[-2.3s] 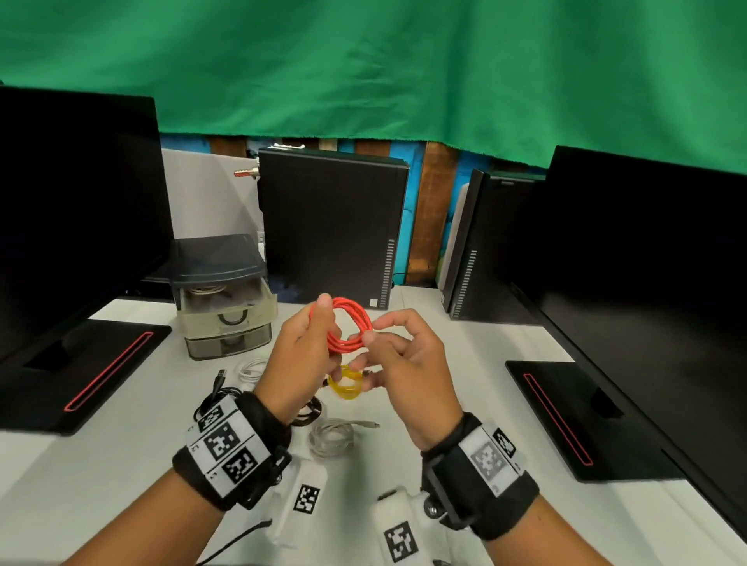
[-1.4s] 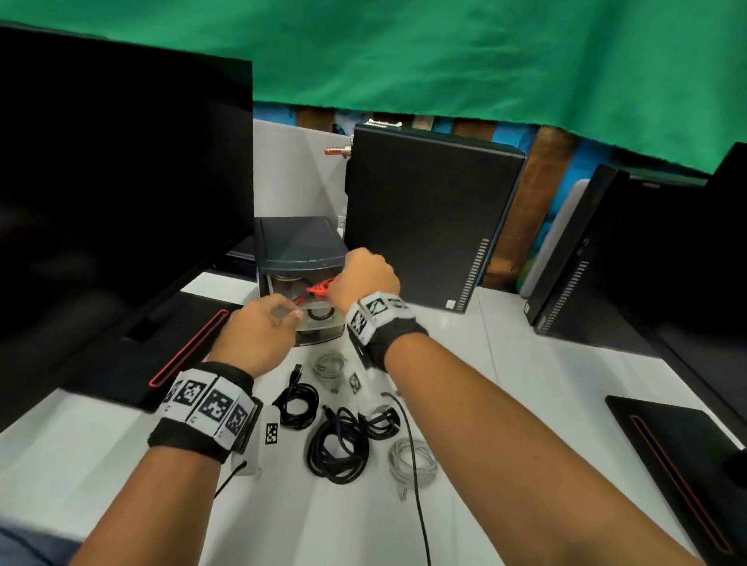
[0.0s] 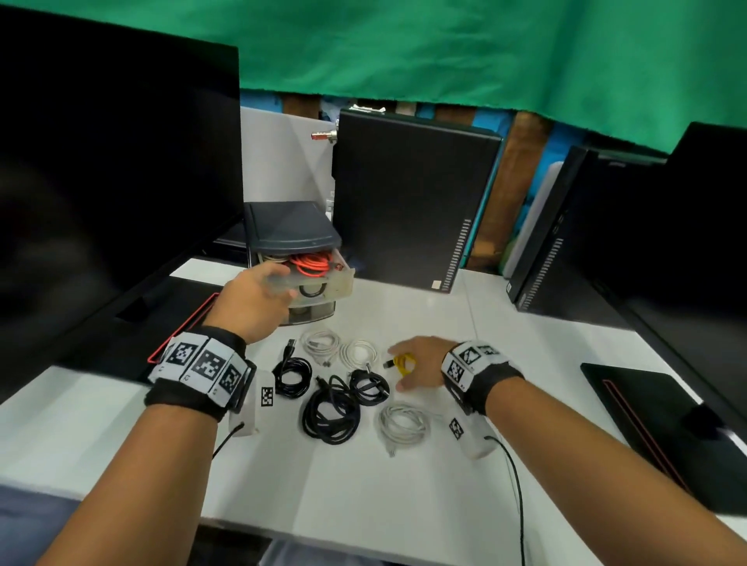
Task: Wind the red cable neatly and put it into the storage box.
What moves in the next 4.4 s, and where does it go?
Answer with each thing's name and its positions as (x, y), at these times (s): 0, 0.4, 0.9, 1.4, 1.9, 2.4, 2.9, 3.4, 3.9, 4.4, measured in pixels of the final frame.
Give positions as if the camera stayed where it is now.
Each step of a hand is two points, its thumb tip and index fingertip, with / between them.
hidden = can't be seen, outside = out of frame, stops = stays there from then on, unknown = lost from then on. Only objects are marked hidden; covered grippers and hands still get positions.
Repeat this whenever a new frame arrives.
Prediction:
yellow coiled cable: (404, 363) (404, 296) (286, 261) (274, 262) (267, 261) (279, 259) (285, 253) stops
translucent plastic drawer: (312, 284) (311, 282) (291, 287) (284, 292) (282, 292) (291, 284) (299, 282) (298, 283) (297, 284) (303, 272)
left hand: (297, 289)/(294, 272) (284, 277)/(274, 258) (283, 283)/(278, 280) (277, 284)/(272, 288) (274, 282)/(270, 286) (275, 276)/(271, 279) (273, 276)/(270, 279) (274, 276)/(271, 279) (275, 277)/(272, 281) (287, 261)/(269, 246)
right hand: (399, 384)/(391, 352) (393, 313)/(388, 295) (286, 269)/(291, 275) (271, 272)/(280, 281) (272, 272)/(288, 293) (285, 288)/(292, 262) (305, 291)/(318, 264) (292, 303)/(301, 267) (274, 303)/(289, 274) (283, 286)/(294, 269)

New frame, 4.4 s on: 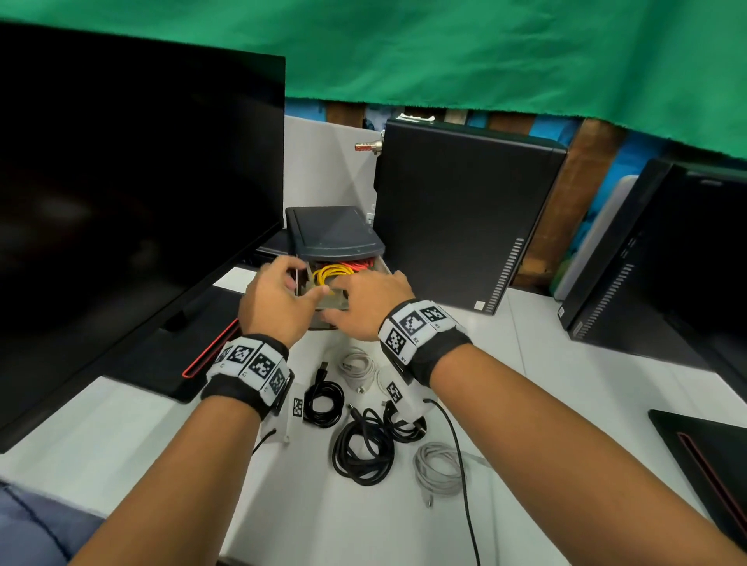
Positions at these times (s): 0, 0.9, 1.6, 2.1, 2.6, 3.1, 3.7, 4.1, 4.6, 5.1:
small white coiled cable: (395, 382) (395, 382) (393, 380) (421, 377) (428, 343) (431, 339) (398, 309) (362, 294) (344, 289) (353, 285)
translucent plastic drawer: (341, 294) (344, 265) stops
translucent plastic drawer: hidden (347, 290) (347, 290) (347, 290) (347, 290) (345, 288) (357, 314) (354, 318) (348, 321) (349, 313)
left hand: (325, 283)/(307, 265) (321, 254)/(318, 238) (324, 299)/(331, 293) (342, 308)/(332, 281) (326, 303)/(323, 286) (344, 318)/(346, 299) (330, 280)/(335, 279) (330, 316)/(322, 283) (334, 319)/(321, 284) (338, 325)/(335, 300)
right hand: (319, 310)/(331, 291) (370, 303)/(373, 285) (401, 383)/(416, 374) (435, 364)/(439, 360) (444, 330)/(448, 333) (444, 325)/(447, 327) (415, 313)/(417, 315) (378, 290)/(382, 288) (324, 297)/(351, 318) (360, 364)/(357, 364)

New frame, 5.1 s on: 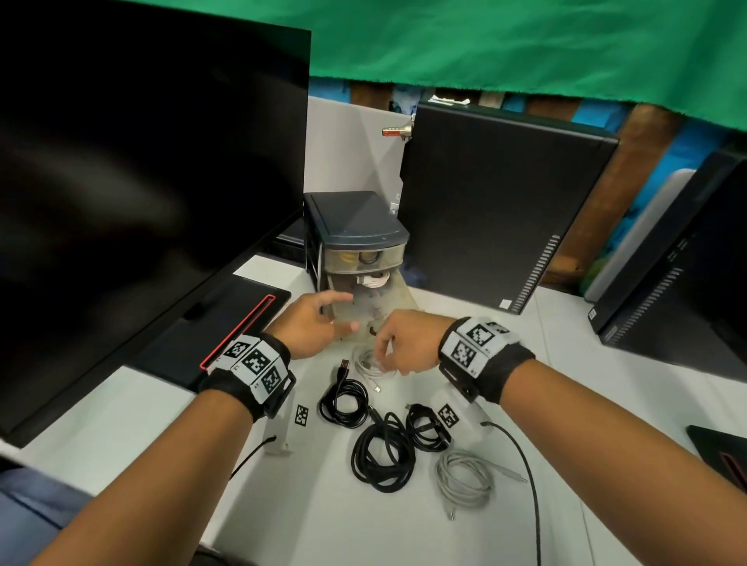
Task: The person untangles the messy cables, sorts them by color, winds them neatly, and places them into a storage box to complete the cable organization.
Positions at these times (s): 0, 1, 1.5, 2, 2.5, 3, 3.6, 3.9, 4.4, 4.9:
small off-white coiled cable: (370, 362) (407, 273) (350, 291) (350, 290) (350, 290) (350, 290) (350, 290) (350, 290) (350, 290) hidden
grey coiled network cable: (465, 477) (465, 477) (465, 477) (465, 477) (468, 473) (447, 320) (371, 308) (380, 301) stops
translucent plastic drawer: (371, 310) (377, 314) (372, 318) (375, 317) (376, 318) (376, 318) (376, 318) (376, 318) (370, 315) (364, 288)
left hand: (359, 322)/(356, 295) (345, 317)/(327, 285) (344, 313)/(333, 293) (345, 311)/(336, 297) (349, 313)/(341, 318) (349, 311)/(341, 322) (348, 311)/(340, 322) (347, 312)/(339, 326) (349, 311)/(333, 331) (358, 305)/(363, 298)
right hand: (381, 364)/(378, 364) (416, 287)/(413, 293) (379, 300)/(364, 285) (413, 374)/(438, 378) (457, 495)/(475, 462) (431, 331)/(454, 318) (385, 282)/(396, 287) (407, 313)/(414, 312) (357, 317)/(383, 315) (369, 300)/(377, 273)

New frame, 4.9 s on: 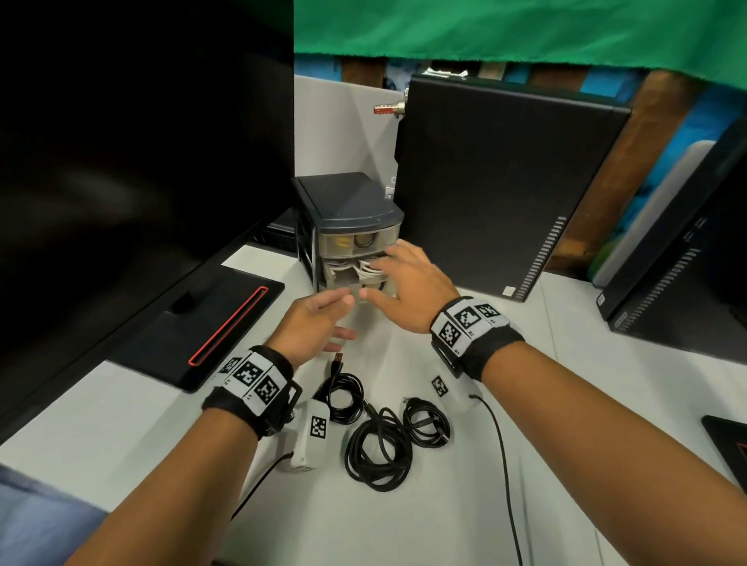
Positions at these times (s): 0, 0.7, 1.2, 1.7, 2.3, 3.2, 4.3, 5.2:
small black coiled cable: (426, 422) (426, 422) (427, 422) (440, 402) (356, 309) hidden hidden hidden
medium black coiled USB cable: (341, 397) (341, 397) (341, 397) (341, 397) (341, 397) (341, 397) (360, 311) (348, 324)
translucent plastic drawer: hidden (361, 287) (362, 290) (371, 310) (363, 334) (354, 327) (352, 333) (350, 318)
left hand: (352, 295)/(358, 287) (364, 320)/(363, 287) (366, 319)/(362, 296) (342, 311)/(347, 301) (341, 332)/(331, 295) (336, 334)/(332, 296) (337, 328)/(330, 294) (340, 328)/(333, 293)
right hand: (363, 289)/(372, 261) (412, 423)/(410, 386) (423, 459)/(406, 396) (437, 423)/(440, 390) (357, 324)/(366, 303) (318, 322)/(335, 321) (355, 335)/(355, 306) (317, 345)/(349, 334)

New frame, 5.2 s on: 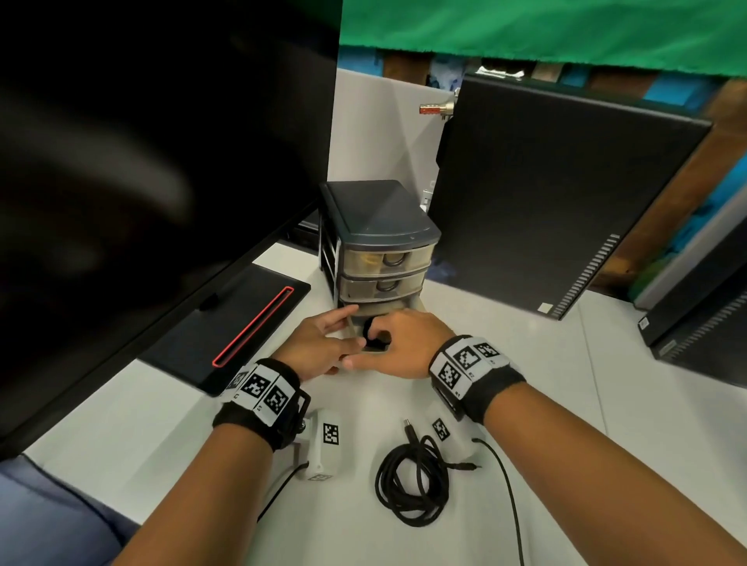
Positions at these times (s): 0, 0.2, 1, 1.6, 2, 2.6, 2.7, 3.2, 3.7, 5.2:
medium black coiled USB cable: (376, 335) (384, 315) (384, 315) hidden hidden hidden hidden hidden hidden hidden
large black coiled cable: (412, 481) (412, 481) (399, 481) (406, 341) (369, 323) (369, 325) (367, 322) (370, 318) (375, 311) hidden
translucent plastic drawer: (379, 329) (376, 335) (394, 343) (377, 343) (366, 350) (371, 349) (370, 349) (379, 341) (386, 332) (375, 319)
left hand: (368, 339)/(362, 301) (369, 338)/(359, 299) (367, 340)/(358, 305) (365, 340)/(357, 305) (360, 338)/(354, 302) (361, 339)/(354, 301) (361, 339)/(355, 302) (366, 347)/(345, 314) (370, 339)/(334, 279) (352, 321)/(339, 279)
right hand: (346, 358)/(376, 346) (359, 346)/(372, 312) (371, 524)/(382, 418) (388, 359)/(386, 325) (367, 334)/(376, 312) (369, 328)/(357, 304) (366, 325)/(357, 300) (361, 334)/(356, 325) (415, 291)/(423, 275) (398, 318)/(417, 283)

